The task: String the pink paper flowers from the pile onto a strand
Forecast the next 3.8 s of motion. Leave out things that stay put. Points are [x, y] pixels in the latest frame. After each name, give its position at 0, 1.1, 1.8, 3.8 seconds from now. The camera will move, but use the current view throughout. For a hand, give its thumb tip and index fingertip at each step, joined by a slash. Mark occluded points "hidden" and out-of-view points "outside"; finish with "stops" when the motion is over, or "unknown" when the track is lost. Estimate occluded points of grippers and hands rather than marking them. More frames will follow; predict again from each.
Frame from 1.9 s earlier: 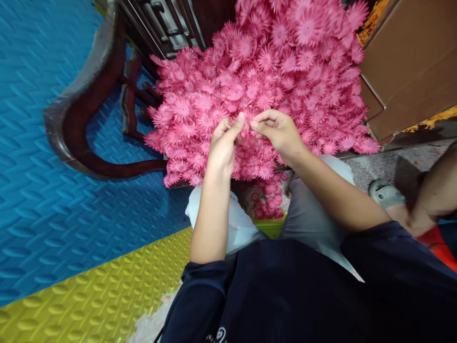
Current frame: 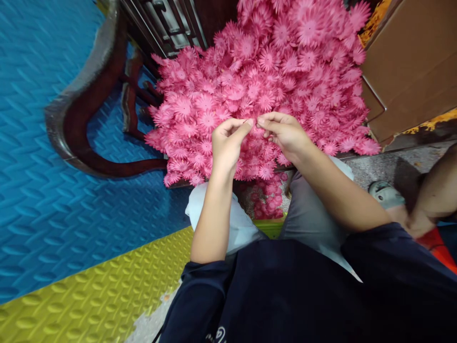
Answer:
left hand: [253, 120]/[250, 129] [227, 109]/[226, 125] [249, 123]/[242, 128] [213, 115]/[216, 119]
right hand: [254, 120]/[257, 121] [261, 112]/[260, 111] [246, 124]/[252, 130] [289, 124]/[292, 124]

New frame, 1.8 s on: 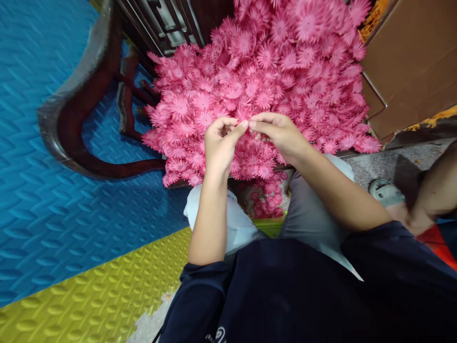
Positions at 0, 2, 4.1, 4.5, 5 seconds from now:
left hand: [247, 121]/[240, 127] [210, 114]/[213, 117] [219, 120]/[223, 118] [221, 120]/[224, 117] [225, 121]/[228, 120]
right hand: [244, 122]/[250, 129] [288, 122]/[291, 122] unknown

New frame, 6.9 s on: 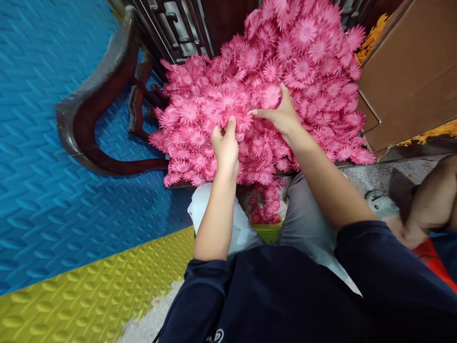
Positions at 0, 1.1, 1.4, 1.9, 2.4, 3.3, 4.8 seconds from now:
layered pink paper flower: [270, 97] [256, 112] [259, 114] [261, 113] [251, 121] [245, 125] [255, 122]
clump of pink paper flowers: [231, 111] [209, 115] [213, 108] hidden hidden hidden hidden
left hand: [234, 109]/[232, 126] [226, 110]/[217, 123] [237, 113]/[221, 113] [232, 104]/[239, 112] [249, 113]/[245, 120] [241, 113]/[240, 125] [250, 124]/[247, 124]
right hand: [254, 108]/[268, 83] [255, 112]/[263, 119] [261, 110]/[269, 116] [263, 112]/[271, 117] [251, 111]/[260, 120] [248, 116]/[251, 123] [250, 117]/[256, 118]

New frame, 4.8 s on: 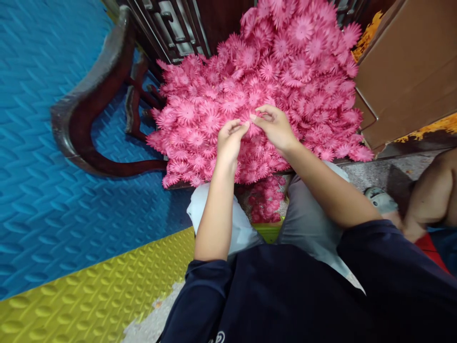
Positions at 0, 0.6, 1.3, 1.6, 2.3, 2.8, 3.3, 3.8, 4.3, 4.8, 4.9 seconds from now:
layered pink paper flower: [253, 121] [259, 119] [251, 117] [250, 118] [246, 114] [246, 114] [247, 113] [247, 118] stops
left hand: [248, 123]/[245, 123] [253, 115]/[248, 113] [244, 113]/[241, 113] [245, 114]/[236, 112] [251, 118]/[246, 116] [248, 119]/[244, 114] [250, 118]/[252, 120] [242, 121]/[246, 124] [240, 123]/[242, 122] [243, 119]/[243, 125] [245, 118]/[243, 125]
right hand: [247, 116]/[254, 117] [255, 110]/[254, 117] [249, 110]/[255, 123] [248, 112]/[258, 126] [252, 112]/[251, 114] [249, 112]/[251, 118] [251, 116]/[252, 120] [250, 118]/[252, 122] [250, 118]/[251, 121] [248, 116]/[251, 121] [247, 115]/[252, 121]

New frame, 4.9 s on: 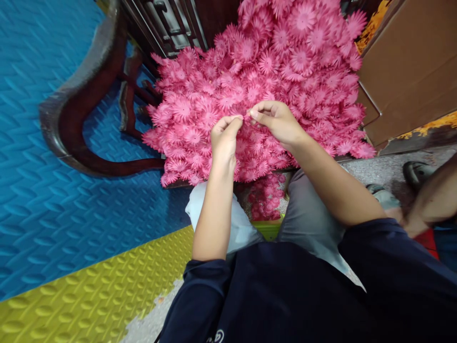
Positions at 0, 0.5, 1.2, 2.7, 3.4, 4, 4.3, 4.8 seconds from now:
left hand: [243, 114]/[241, 122] [248, 114]/[245, 118] [241, 116]/[238, 122] [243, 120]/[238, 112] [237, 120]/[231, 111] [239, 111]/[233, 110] [240, 107]/[236, 111] [232, 115]/[238, 115]
right hand: [245, 111]/[250, 117] [245, 110]/[250, 117] [245, 112]/[249, 117] [243, 121]/[248, 118] [247, 115]/[246, 115] [251, 110]/[256, 115] [256, 108]/[257, 110] [245, 105]/[250, 116]

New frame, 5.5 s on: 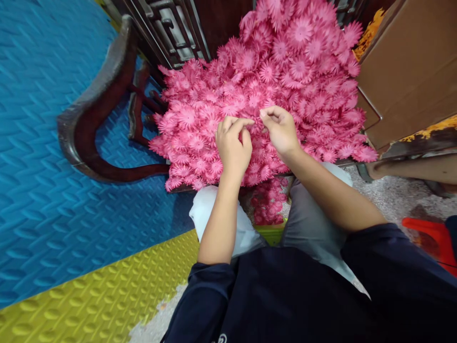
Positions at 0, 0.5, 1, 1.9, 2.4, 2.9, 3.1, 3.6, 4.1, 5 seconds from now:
layered pink paper flower: [256, 123] [254, 126] [254, 126] [244, 123] [242, 125] [246, 130] [255, 125] stops
pink paper flower: hidden hidden hidden hidden hidden [221, 126] [207, 125] hidden hidden hidden
left hand: [243, 131]/[256, 126] [250, 131]/[253, 131] [252, 132]/[252, 134] [238, 127]/[237, 127] [234, 119]/[232, 126] [223, 123]/[224, 126] [196, 122]/[200, 128] [249, 122]/[247, 130] [251, 128]/[251, 135] [254, 128]/[249, 137]
right hand: [255, 109]/[258, 118] [248, 113]/[252, 124] [250, 112]/[256, 124] [246, 121]/[241, 118] [237, 139]/[239, 121] [236, 139]/[234, 131] [238, 128]/[248, 115] [246, 139]/[249, 113] [248, 141]/[247, 112] [247, 145]/[244, 112]

